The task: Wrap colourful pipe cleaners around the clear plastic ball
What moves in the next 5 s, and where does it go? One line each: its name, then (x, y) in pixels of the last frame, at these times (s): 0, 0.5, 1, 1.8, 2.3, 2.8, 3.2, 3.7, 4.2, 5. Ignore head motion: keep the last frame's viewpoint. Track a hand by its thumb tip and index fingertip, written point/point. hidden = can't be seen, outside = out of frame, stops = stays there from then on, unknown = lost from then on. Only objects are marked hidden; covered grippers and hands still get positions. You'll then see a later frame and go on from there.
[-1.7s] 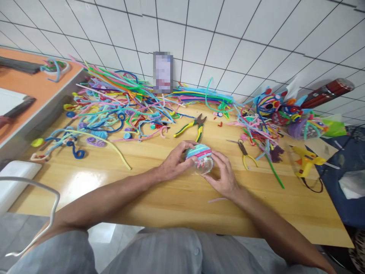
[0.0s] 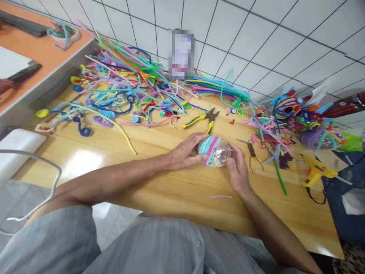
clear plastic ball wrapped with pipe cleaners: (214, 151) (213, 149) (213, 149) (211, 158) (189, 117) (205, 130) (212, 128) stops
yellow and black cutting pliers: (205, 119) (205, 119) (205, 119) (205, 119) (208, 124) (215, 124) (216, 113) stops
left hand: (207, 160)/(212, 137) (208, 157)/(212, 137) (208, 152)/(212, 137) (208, 175)/(215, 142) (192, 122)/(180, 102) (208, 139)/(202, 115) (213, 136)/(211, 113) (211, 137)/(211, 113) (211, 139)/(210, 115) (207, 140)/(207, 114)
right hand: (228, 159)/(226, 145) (217, 162)/(226, 143) (216, 162)/(223, 143) (226, 154)/(223, 151) (202, 133)/(211, 124) (216, 137)/(216, 129) (213, 143)/(223, 123) (214, 140)/(225, 124) stops

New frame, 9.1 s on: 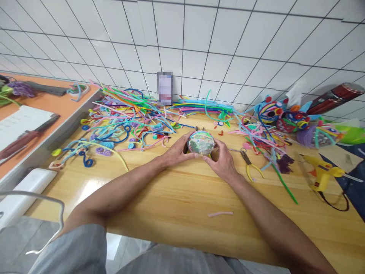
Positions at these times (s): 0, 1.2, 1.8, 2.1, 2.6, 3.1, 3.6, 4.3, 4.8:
left hand: (198, 157)/(195, 131) (200, 157)/(198, 131) (200, 157)/(197, 130) (200, 156)/(197, 130) (200, 157)/(198, 132) (200, 157)/(198, 132) (199, 158)/(197, 131) (196, 153)/(192, 130) (194, 89)/(182, 72)
right hand: (202, 156)/(212, 138) (203, 156)/(213, 138) (202, 156)/(214, 137) (203, 155)/(214, 137) (207, 155)/(212, 140) (206, 155)/(213, 137) (202, 156)/(213, 136) (202, 157)/(215, 136) (220, 149)/(223, 129)

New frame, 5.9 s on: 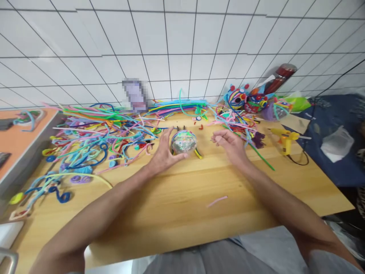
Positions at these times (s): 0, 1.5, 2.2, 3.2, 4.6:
left hand: (187, 156)/(174, 128) (162, 135)/(153, 121) (167, 149)/(168, 153) (190, 158)/(178, 133) (187, 157)/(173, 132)
right hand: (214, 137)/(213, 135) (202, 151)/(205, 136) (192, 155)/(196, 137) (188, 157)/(195, 136) (193, 154)/(196, 136)

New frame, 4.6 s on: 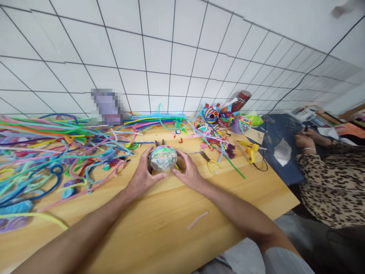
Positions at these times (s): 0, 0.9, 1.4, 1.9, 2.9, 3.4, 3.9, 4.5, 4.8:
short pale pink pipe cleaner: (198, 219) (198, 219) (198, 219) (198, 219) (198, 219) (198, 219) (198, 219) (197, 158) (182, 156)
left hand: (167, 173)/(152, 147) (167, 175)/(153, 147) (167, 174)/(154, 147) (159, 169)/(152, 148) (166, 172)/(156, 148) (165, 173)/(155, 148) (167, 176)/(156, 147) (166, 173)/(155, 149) (159, 174)/(146, 153)
right hand: (173, 170)/(176, 151) (177, 167)/(178, 150) (205, 142)/(203, 140) (208, 152)/(212, 154) (207, 157)/(207, 155) (213, 154)/(213, 152) (239, 171)/(238, 168) (200, 160)/(199, 161) (185, 156)/(186, 160)

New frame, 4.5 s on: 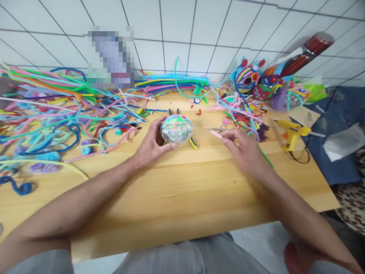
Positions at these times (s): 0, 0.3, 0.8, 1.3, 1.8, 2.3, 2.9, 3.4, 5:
short pale pink pipe cleaner: (217, 135) (200, 130) (184, 159) (191, 162) (188, 161) (185, 157) (184, 158) (186, 159) hidden
left hand: (178, 147)/(168, 118) (171, 147)/(157, 122) (185, 165)/(183, 160) (187, 164)/(188, 163) (188, 166)/(188, 164) (178, 158)/(177, 150) (182, 158)/(187, 158) (183, 157)/(181, 164) (172, 137)/(161, 115)
right hand: (222, 138)/(220, 138) (203, 131)/(203, 136) (185, 161)/(182, 165) (192, 162)/(188, 166) (188, 164)/(186, 164) (189, 159)/(188, 164) (186, 161)/(186, 168) (186, 162)/(186, 163) outside/(363, 99)

